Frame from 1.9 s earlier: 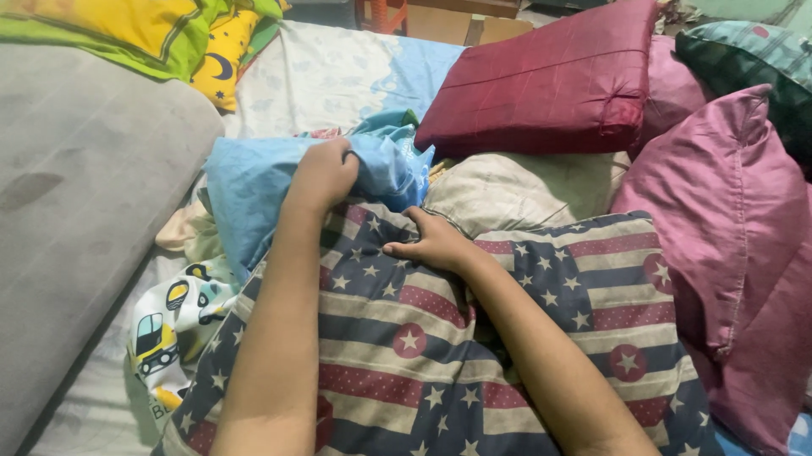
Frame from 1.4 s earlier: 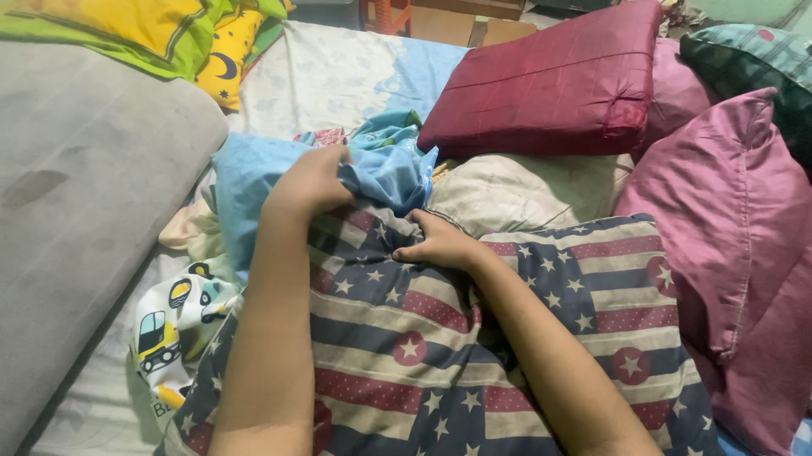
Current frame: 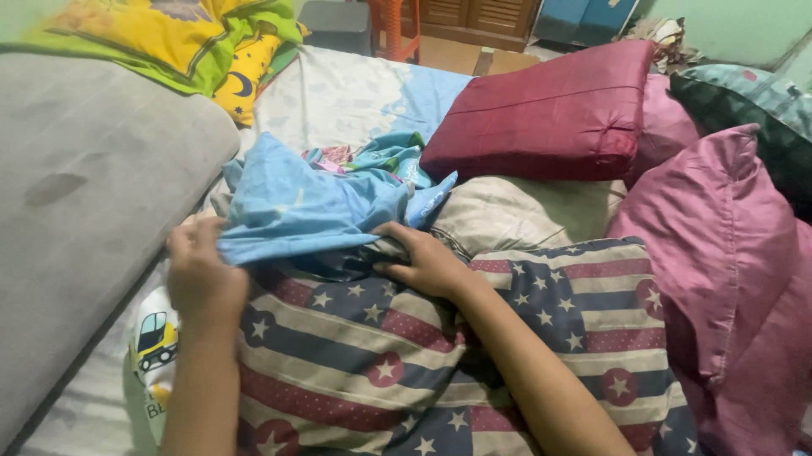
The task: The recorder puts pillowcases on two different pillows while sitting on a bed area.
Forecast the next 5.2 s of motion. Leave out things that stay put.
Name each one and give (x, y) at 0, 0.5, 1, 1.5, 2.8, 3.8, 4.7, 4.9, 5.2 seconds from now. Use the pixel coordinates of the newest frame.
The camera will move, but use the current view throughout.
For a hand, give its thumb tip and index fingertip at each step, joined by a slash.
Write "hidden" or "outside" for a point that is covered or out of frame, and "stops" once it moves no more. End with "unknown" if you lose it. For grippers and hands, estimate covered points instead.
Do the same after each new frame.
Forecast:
stars-and-stripes pillow: (444, 355) (444, 359) (508, 331) (501, 308) (491, 307) (488, 307) (491, 309) (487, 301) (501, 304)
light blue pillowcase: (317, 209) (337, 204) (476, 169) (450, 143) (444, 149) (436, 154) (428, 152) (423, 151) (422, 151)
left hand: (225, 260)/(225, 225) (237, 297)/(248, 293) (378, 221)/(379, 217) (360, 223)/(354, 208) (361, 234)/(352, 207) (346, 238)/(333, 248) (311, 217)/(322, 215) (315, 215)/(332, 212) (317, 211)/(344, 207)
right hand: (378, 270)/(372, 235) (418, 234)/(426, 216) (563, 207)/(571, 204) (555, 184)/(565, 170) (508, 182)/(525, 169) (510, 183)/(519, 167) (528, 178)/(541, 166) (494, 188)/(507, 165) (326, 310)/(327, 245)

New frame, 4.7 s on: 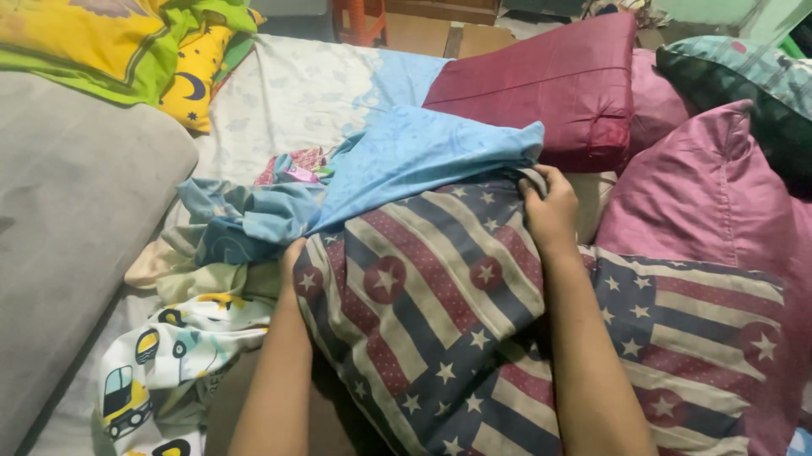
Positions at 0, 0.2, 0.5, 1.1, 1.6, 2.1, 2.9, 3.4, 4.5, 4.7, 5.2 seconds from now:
stars-and-stripes pillow: (495, 323) (493, 321) (506, 318) (515, 315) (522, 316) (530, 321) (519, 330) (520, 332) (563, 375) (561, 369) (523, 358)
light blue pillowcase: (416, 158) (410, 157) (409, 158) (414, 148) (399, 169) (402, 176) (391, 189) (383, 200) (408, 236) (403, 223) (390, 217)
left hand: (292, 238)/(304, 234) (296, 236)/(315, 230) (298, 233)/(328, 225) (307, 232)/(315, 236) (317, 228)/(322, 222) (365, 264)/(361, 264) (340, 271)/(333, 282) (383, 268)/(375, 238) (531, 322)/(536, 306) (463, 252)/(469, 241) (289, 246)/(275, 253)
right hand: (526, 181)/(538, 167) (492, 197)/(505, 171) (320, 356)/(315, 283) (386, 288)/(363, 234) (358, 292)/(339, 257) (369, 276)/(379, 272) (437, 257)/(419, 231) (489, 206)/(498, 202) (499, 258)/(502, 260) (477, 222)/(484, 218) (464, 258)/(457, 232)

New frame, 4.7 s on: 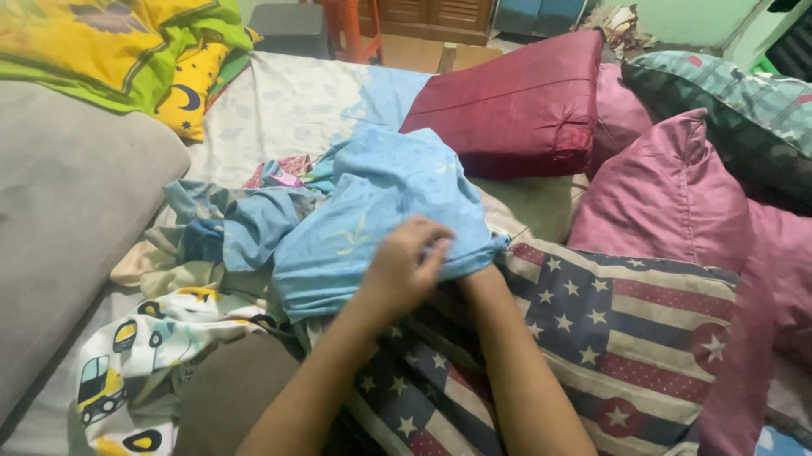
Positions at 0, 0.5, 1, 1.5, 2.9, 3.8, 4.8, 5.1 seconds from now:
stars-and-stripes pillow: (539, 361) (502, 350) (503, 343) (568, 331) (563, 337) (576, 337) (557, 343) (546, 342)
light blue pillowcase: (387, 222) (378, 218) (394, 203) (556, 129) (472, 164) (472, 165) (425, 217) (427, 223)
left hand: (440, 246)/(446, 236) (282, 247)/(268, 254) (326, 255)/(324, 244) (389, 259)/(387, 230) (406, 276)/(396, 251) (405, 268)/(398, 257) (453, 322)/(431, 295) (463, 324)/(465, 294)
right hand: (459, 222)/(466, 218) (445, 255)/(440, 231) (468, 215)/(474, 208) (632, 205)/(633, 193) (537, 232)/(543, 212) (451, 231)/(459, 233) (475, 273)/(458, 261) (532, 205)/(544, 162)

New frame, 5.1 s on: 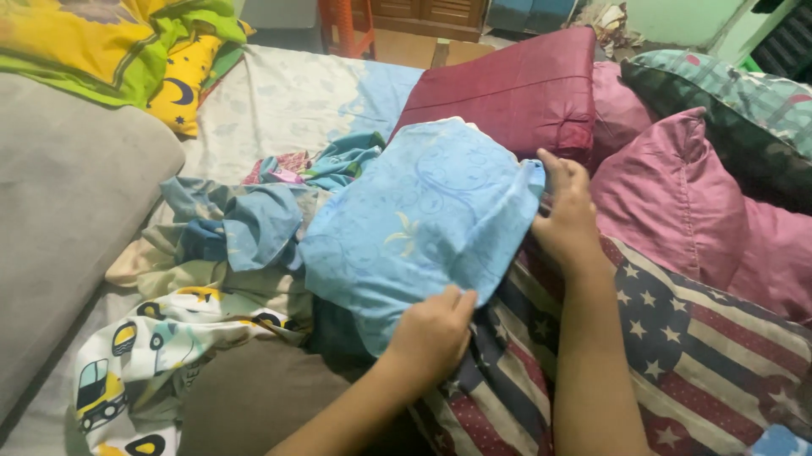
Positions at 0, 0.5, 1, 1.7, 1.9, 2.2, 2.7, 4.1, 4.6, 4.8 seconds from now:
stars-and-stripes pillow: (546, 342) (537, 344) (561, 339) (562, 346) (564, 346) (564, 347) (566, 360) (549, 355) (541, 354) (536, 352)
light blue pillowcase: (425, 222) (421, 221) (376, 238) (381, 239) (382, 240) (383, 239) (365, 251) (400, 248) stops
left hand: (462, 325)/(464, 295) (472, 324)/(467, 298) (436, 275)/(430, 246) (448, 280)/(440, 252) (449, 281)/(440, 252) (447, 280)/(437, 254) (431, 272)/(402, 222) (402, 245)/(385, 209) (424, 254)/(407, 213) (450, 271)/(434, 224)
right hand: (531, 203)/(543, 160) (525, 197)/(552, 179) (473, 237)/(479, 229) (478, 229)/(490, 228) (476, 230)/(488, 228) (471, 246)/(483, 228) (406, 300)/(418, 297) (455, 308)/(433, 280) (497, 229)/(497, 226) (459, 223)/(466, 189)

